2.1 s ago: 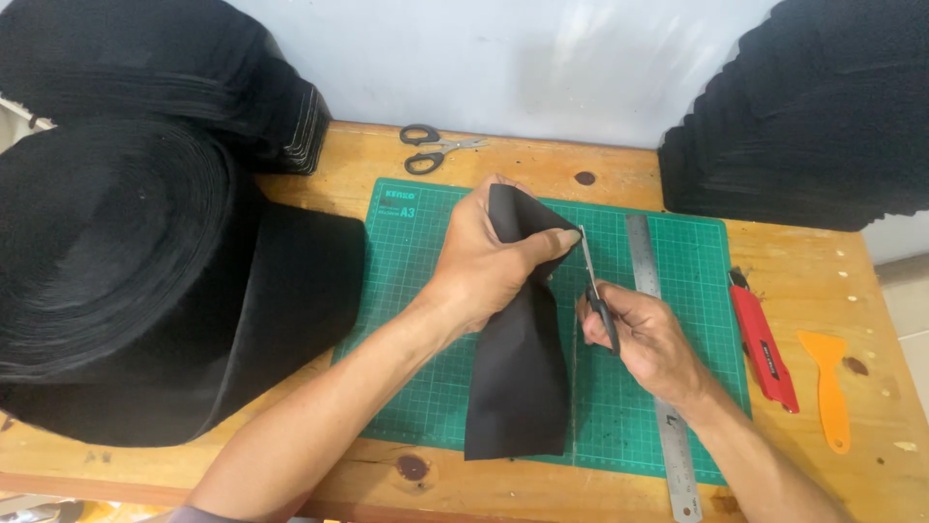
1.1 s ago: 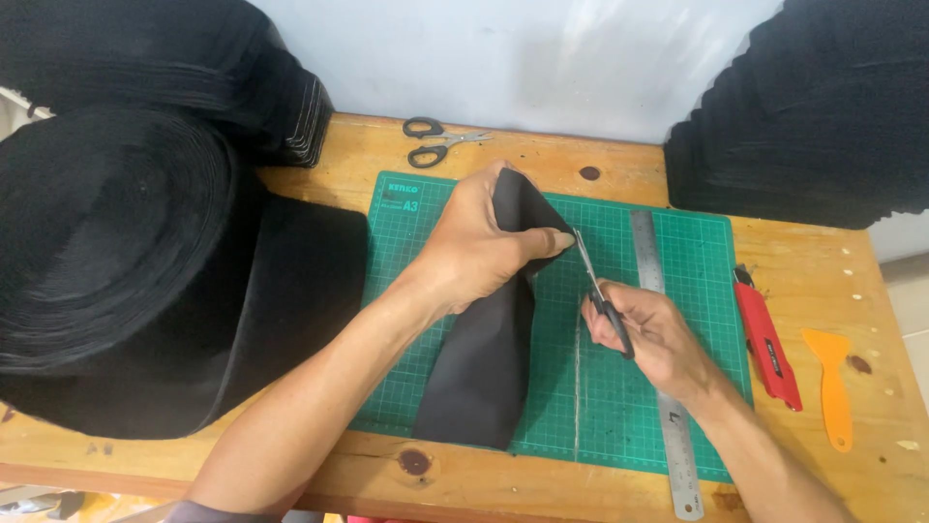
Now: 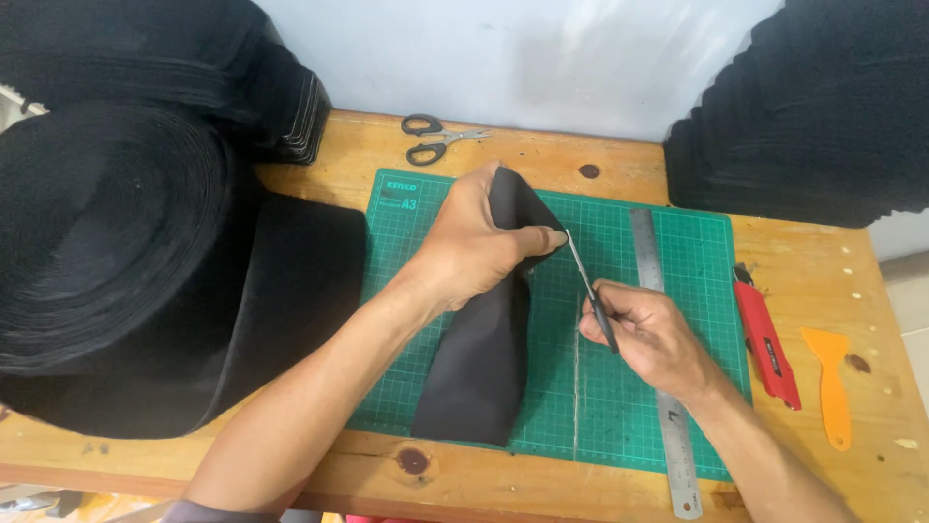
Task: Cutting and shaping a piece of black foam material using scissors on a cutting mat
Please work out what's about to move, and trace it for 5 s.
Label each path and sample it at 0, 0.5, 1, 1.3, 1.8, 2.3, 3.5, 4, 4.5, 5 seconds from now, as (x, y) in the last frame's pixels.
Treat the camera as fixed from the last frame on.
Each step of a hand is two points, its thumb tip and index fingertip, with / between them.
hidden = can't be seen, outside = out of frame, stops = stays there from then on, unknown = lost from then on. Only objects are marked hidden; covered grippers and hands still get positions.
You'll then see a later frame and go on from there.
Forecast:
black foam strip: (491, 312) (484, 303) (555, 330) (579, 354) (575, 352) (576, 355) (572, 349) stops
large black-handled scissors: (592, 293) (655, 259) (672, 260) (621, 279) (603, 291) (601, 284) (604, 288) (633, 271) (603, 284) (599, 282)
left hand: (550, 235)/(528, 214) (553, 228)/(537, 197) (599, 217)/(570, 178) (613, 229)/(583, 213) (596, 227)/(560, 233) (593, 225)/(555, 236) (590, 229)/(556, 238) (593, 223)/(560, 228) (586, 222)/(551, 232) (583, 222)/(550, 234)
right hand: (572, 317)/(594, 345) (648, 281)/(642, 313) (650, 286)/(630, 310) (591, 303)/(608, 328) (583, 305)/(600, 329) (576, 304)/(599, 329) (578, 304)/(596, 338) (616, 290)/(605, 318) (580, 302)/(596, 329) (577, 299)/(596, 331)

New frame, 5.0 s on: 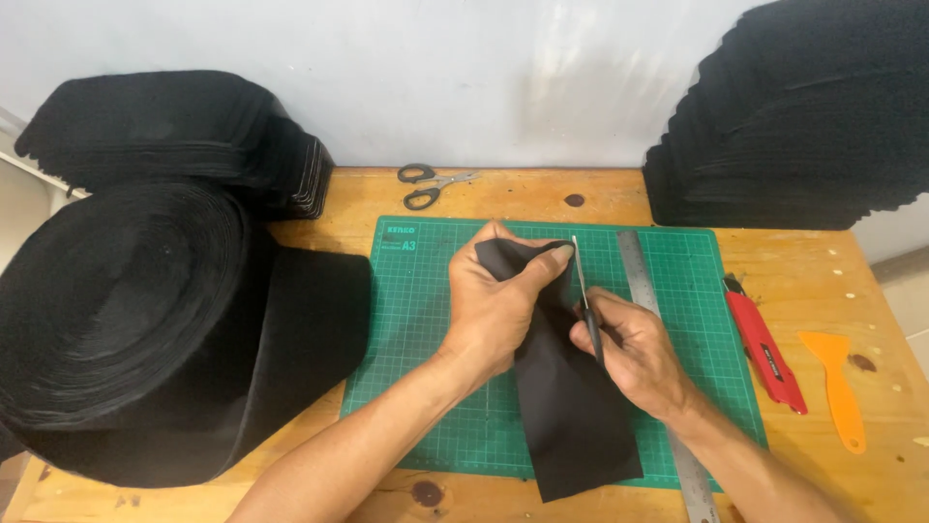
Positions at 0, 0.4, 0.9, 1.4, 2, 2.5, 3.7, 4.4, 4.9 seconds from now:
black foam strip: (560, 366) (565, 368) (563, 367) (565, 370) (565, 368) (554, 354) (544, 377) (524, 345) (524, 325)
large black-handled scissors: (586, 305) (593, 304) (588, 303) (591, 305) (589, 305) (630, 286) (645, 269) (589, 294) (625, 278)
left hand: (562, 251)/(532, 265) (561, 251)/(532, 263) (565, 252)/(534, 266) (567, 254)/(540, 267) (564, 255)/(538, 268) (561, 245)/(534, 237) (567, 299)/(554, 287) (574, 272)/(568, 269) (566, 288)/(571, 282)
right hand: (567, 322)/(590, 352) (584, 319)/(579, 339) (575, 323)/(577, 342) (573, 324)/(585, 348) (571, 321)/(575, 342) (624, 305)/(601, 322) (627, 288)/(652, 270) (570, 325)/(588, 311) (595, 302)/(613, 289)

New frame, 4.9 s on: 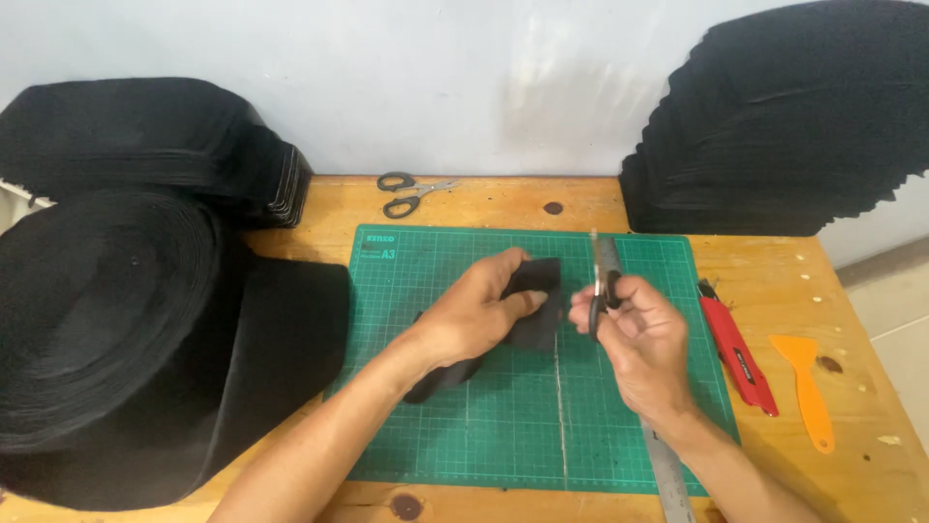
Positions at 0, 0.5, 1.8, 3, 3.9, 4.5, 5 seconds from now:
black foam strip: (501, 334) (472, 334) (546, 346) (536, 358) (501, 318) (487, 325) (489, 331)
large black-handled scissors: (599, 286) (594, 288) (606, 287) (613, 293) (593, 302) (571, 316) (565, 320)
left hand: (542, 297)/(547, 291) (549, 307)/(533, 263) (563, 309)/(568, 302) (561, 332)/(582, 291) (539, 262)/(519, 284) (534, 269)/(527, 302) (533, 272)/(536, 296)
right hand: (572, 310)/(589, 297) (574, 311)/(593, 301) (579, 306)/(603, 295) (580, 314)/(599, 298) (587, 342)/(579, 344) (568, 348)/(559, 352) (556, 345)/(564, 361)

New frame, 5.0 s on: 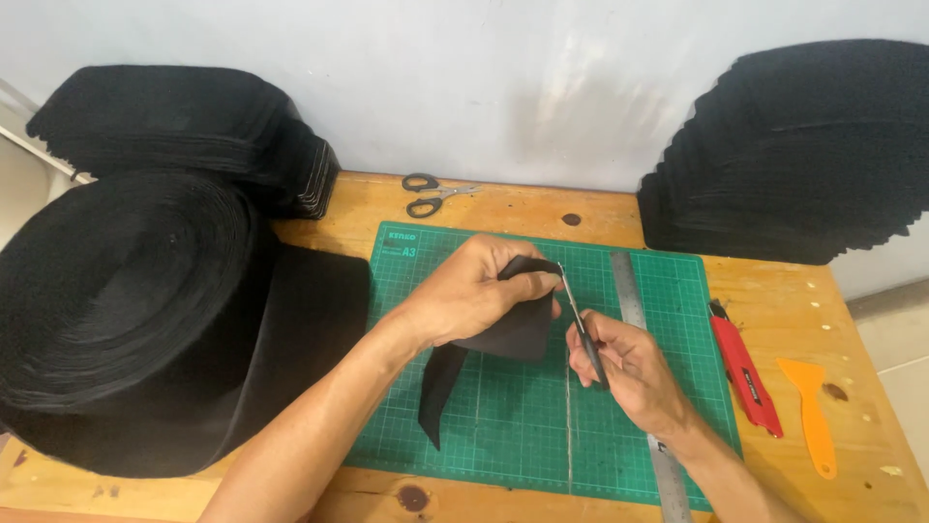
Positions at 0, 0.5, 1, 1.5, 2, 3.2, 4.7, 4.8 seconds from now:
black foam strip: (511, 331) (517, 340) (517, 342) (526, 343) (538, 346) (529, 345) (546, 347) (546, 347)
left hand: (558, 278)/(558, 300) (566, 287)/(553, 313) (560, 288)/(561, 306) (559, 283)/(566, 302) (572, 283)/(580, 287) (567, 286)/(577, 292) (576, 283)/(583, 290) (574, 283)/(581, 288)
right hand: (572, 350)/(578, 368) (578, 345)/(568, 359) (562, 355)/(573, 370) (567, 351)/(569, 366) (578, 346)/(573, 363) (581, 360)/(575, 368) (574, 341)/(564, 346) (577, 343)/(567, 347)

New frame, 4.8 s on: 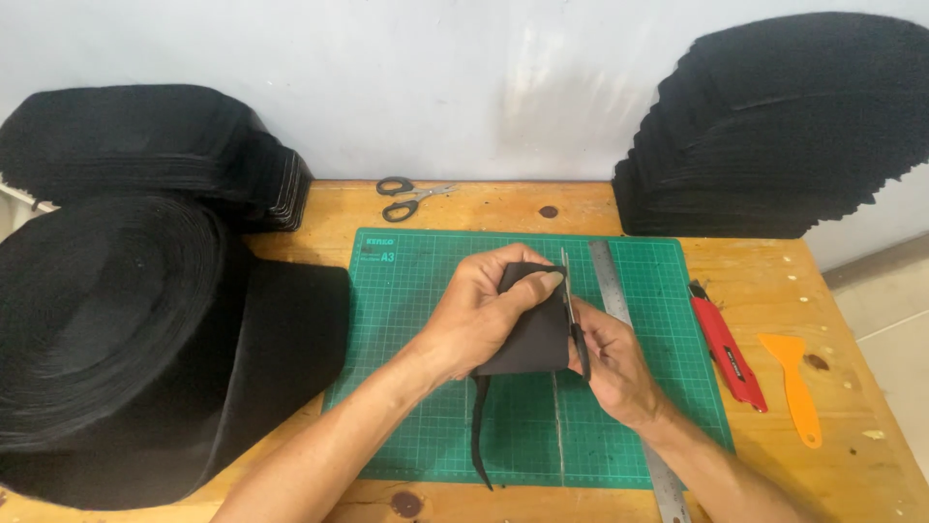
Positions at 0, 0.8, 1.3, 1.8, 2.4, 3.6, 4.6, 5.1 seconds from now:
black foam strip: (525, 343) (521, 345) (509, 343) (502, 339) (499, 338) (497, 337) (474, 345) (473, 345)
large black-handled scissors: (573, 323) (574, 323) (570, 323) (565, 324) (563, 323) (563, 323) (557, 332) (558, 332)
left hand: (549, 276)/(556, 281) (552, 281)/(563, 284) (544, 280)/(559, 284) (536, 284)/(549, 288) (533, 281)/(546, 284) (530, 278)/(545, 285) (506, 293)/(518, 306) (505, 294)/(515, 309)
right hand: (558, 336)/(549, 341) (553, 340)/(549, 349) (555, 344)/(554, 356) (554, 350)/(554, 362) (550, 345)/(554, 359) (549, 348)/(553, 362) (547, 366)/(558, 377) (548, 365)/(565, 380)

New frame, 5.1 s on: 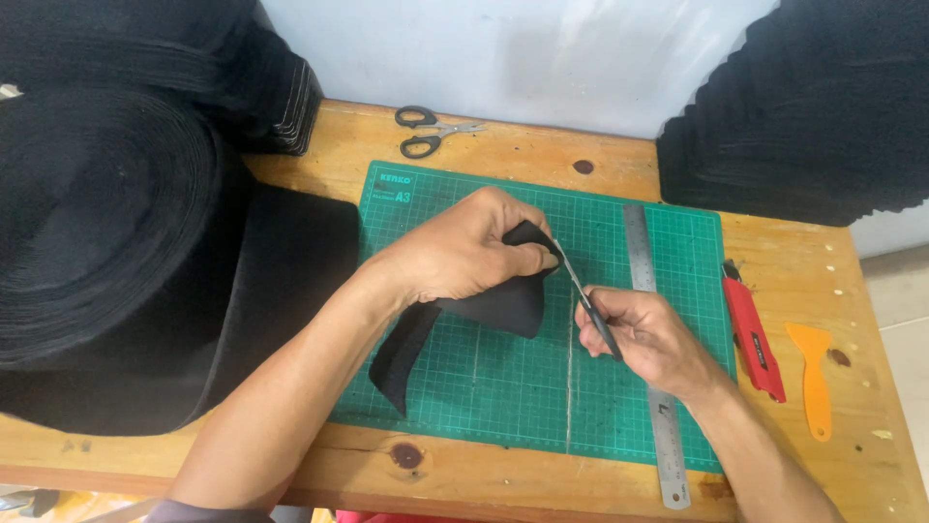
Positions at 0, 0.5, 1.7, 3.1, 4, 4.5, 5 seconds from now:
black foam strip: (498, 305) (494, 299) (564, 297) (525, 305) (477, 302) (477, 308) (502, 343)
large black-handled scissors: (586, 299) (587, 296) (609, 295) (629, 280) (590, 301) (587, 302) (609, 286)
left hand: (541, 253)/(550, 271) (541, 253)/(547, 267) (600, 215)/(588, 240) (574, 259)/(572, 196) (535, 260)/(549, 202) (536, 268)/(556, 215) (566, 324)/(585, 244)
right hand: (573, 334)/(586, 350) (579, 337)/(590, 349) (595, 296)/(573, 313) (630, 317)/(624, 328) (587, 346)/(604, 354) (578, 344)/(595, 357) (580, 312)/(591, 296)

